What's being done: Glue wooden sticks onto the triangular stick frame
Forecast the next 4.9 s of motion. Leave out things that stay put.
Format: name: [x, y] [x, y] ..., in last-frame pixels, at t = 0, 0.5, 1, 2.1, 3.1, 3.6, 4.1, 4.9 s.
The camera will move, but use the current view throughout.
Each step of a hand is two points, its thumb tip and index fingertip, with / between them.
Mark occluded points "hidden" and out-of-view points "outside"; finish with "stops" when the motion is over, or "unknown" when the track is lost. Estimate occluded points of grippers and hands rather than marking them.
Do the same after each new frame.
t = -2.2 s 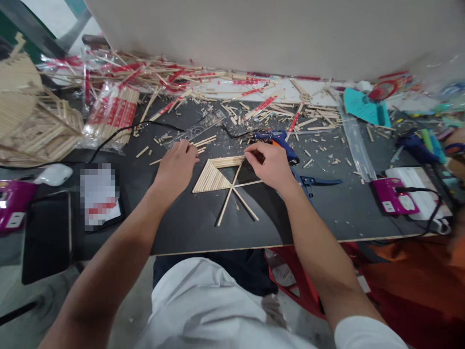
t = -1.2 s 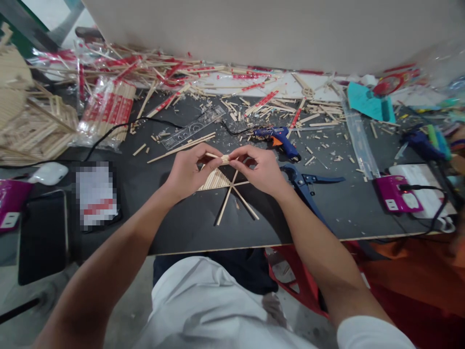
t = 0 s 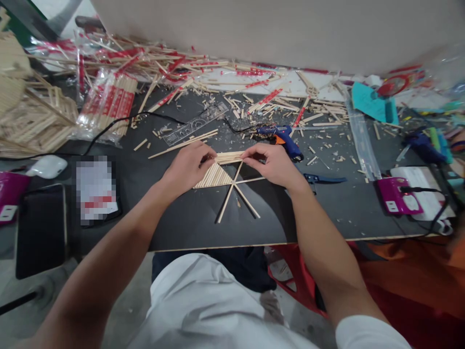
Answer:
left hand: [212, 160]/[214, 161] [217, 163]/[220, 163] [220, 170]/[220, 169] [221, 170]/[219, 161] [220, 169]/[218, 168] [220, 166]/[218, 167] [223, 170]/[216, 169] [224, 170]/[217, 169]

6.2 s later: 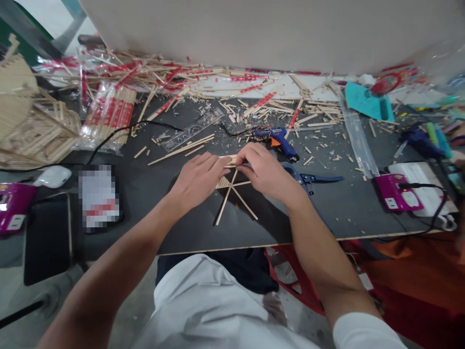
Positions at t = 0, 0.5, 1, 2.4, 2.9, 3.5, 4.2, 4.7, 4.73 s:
short wooden stick: [230, 166] [219, 161] [222, 163] [216, 162] stops
blue cutting pliers: [304, 182] [303, 187] [292, 184] [232, 178] stops
left hand: [227, 171]/[227, 166] [215, 167]/[215, 169] [219, 165]/[219, 167] [214, 164]/[214, 169] [212, 165]/[216, 172] [213, 165]/[216, 171] [214, 165]/[213, 175] [213, 166]/[216, 173] [213, 166]/[216, 173]
right hand: [238, 165]/[239, 169] [300, 203]/[308, 175] [291, 202]/[290, 205] [234, 195]/[233, 196] [232, 198]/[231, 196] [229, 201]/[227, 188] [234, 197]/[229, 196] [232, 195]/[233, 199] [232, 194]/[234, 199]

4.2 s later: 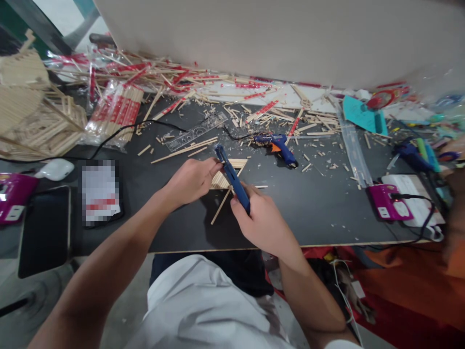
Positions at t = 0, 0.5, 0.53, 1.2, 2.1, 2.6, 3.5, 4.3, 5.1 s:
blue cutting pliers: [233, 179] [233, 179] [233, 179] [232, 178] [233, 177] [245, 176] [301, 190] [304, 196] [304, 196]
left hand: [217, 167]/[215, 176] [216, 167]/[218, 174] [216, 167]/[218, 174] [215, 167]/[215, 177] [217, 165]/[215, 175] [221, 164]/[223, 172] [222, 167]/[223, 167] [222, 168]/[220, 168] [220, 165]/[219, 165]
right hand: [235, 199]/[230, 197] [233, 196]/[234, 200] [233, 195]/[234, 200] [232, 192]/[235, 198] [232, 189]/[238, 196] [240, 188]/[244, 196] [297, 197]/[310, 183] [228, 163]/[234, 165] [237, 157]/[237, 154]

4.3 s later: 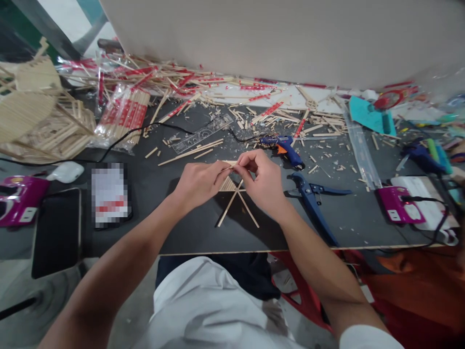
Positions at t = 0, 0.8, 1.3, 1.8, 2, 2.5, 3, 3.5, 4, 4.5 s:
right hand: [236, 166]/[241, 167] [245, 160]/[245, 156] [237, 165]/[237, 159] [235, 165]/[240, 160] [237, 166]/[244, 164] [239, 168]/[249, 168] [243, 165]/[246, 162] [237, 167]/[244, 165] [239, 168]/[249, 168] [238, 167]/[240, 165]

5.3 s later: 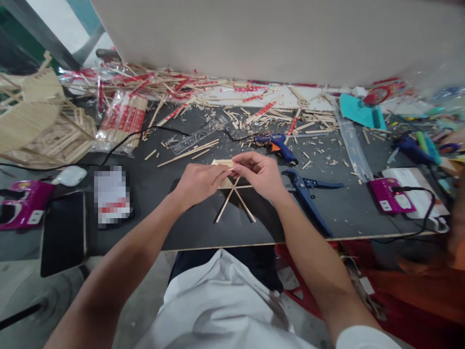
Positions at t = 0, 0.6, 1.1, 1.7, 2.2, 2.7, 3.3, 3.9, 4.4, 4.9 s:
short wooden stick: [230, 170] [213, 152] [210, 152] [218, 162] [208, 155] hidden hidden hidden hidden hidden
blue cutting pliers: [305, 192] [306, 190] [316, 184] [320, 188] stops
blue hot glue gun: [278, 144] [278, 144] [278, 144] [278, 144] [276, 143] [277, 143] [277, 136] [256, 155] stops
left hand: [227, 172]/[228, 172] [214, 158]/[217, 147] [211, 159]/[213, 149] [212, 167]/[221, 161] [209, 162]/[208, 155] [223, 189]/[215, 159] [223, 181]/[212, 158] [224, 178]/[210, 155] [224, 178]/[211, 158] [224, 178]/[211, 160]
right hand: [233, 167]/[233, 162] [305, 200]/[308, 182] [314, 186]/[310, 176] unknown

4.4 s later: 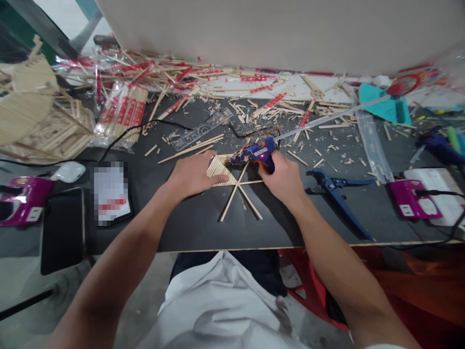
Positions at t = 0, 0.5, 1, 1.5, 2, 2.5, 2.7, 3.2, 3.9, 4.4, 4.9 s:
short wooden stick: hidden hidden hidden hidden hidden hidden hidden hidden hidden [217, 151] [234, 167]
blue hot glue gun: [260, 153] [260, 153] [260, 153] [288, 146] [288, 149] [286, 151] [287, 151] [288, 150] [298, 142] [295, 142] [298, 146]
left hand: [227, 177]/[214, 154] [227, 176]/[215, 156] [227, 177]/[214, 154] [226, 176]/[213, 155] [225, 176]/[213, 155] [226, 176]/[213, 155] [226, 176]/[213, 155] [227, 176]/[214, 155] [225, 173]/[213, 154] [211, 154]/[218, 152] [232, 167]/[230, 167]
right hand: [262, 166]/[262, 161] [263, 166]/[261, 159] [264, 166]/[261, 158] [276, 159]/[288, 152] [286, 160]/[289, 156] [285, 161]/[284, 153] [285, 161]/[284, 153] [287, 162]/[285, 154] [288, 157]/[296, 154] [295, 151]/[301, 143] [239, 168]/[236, 169]

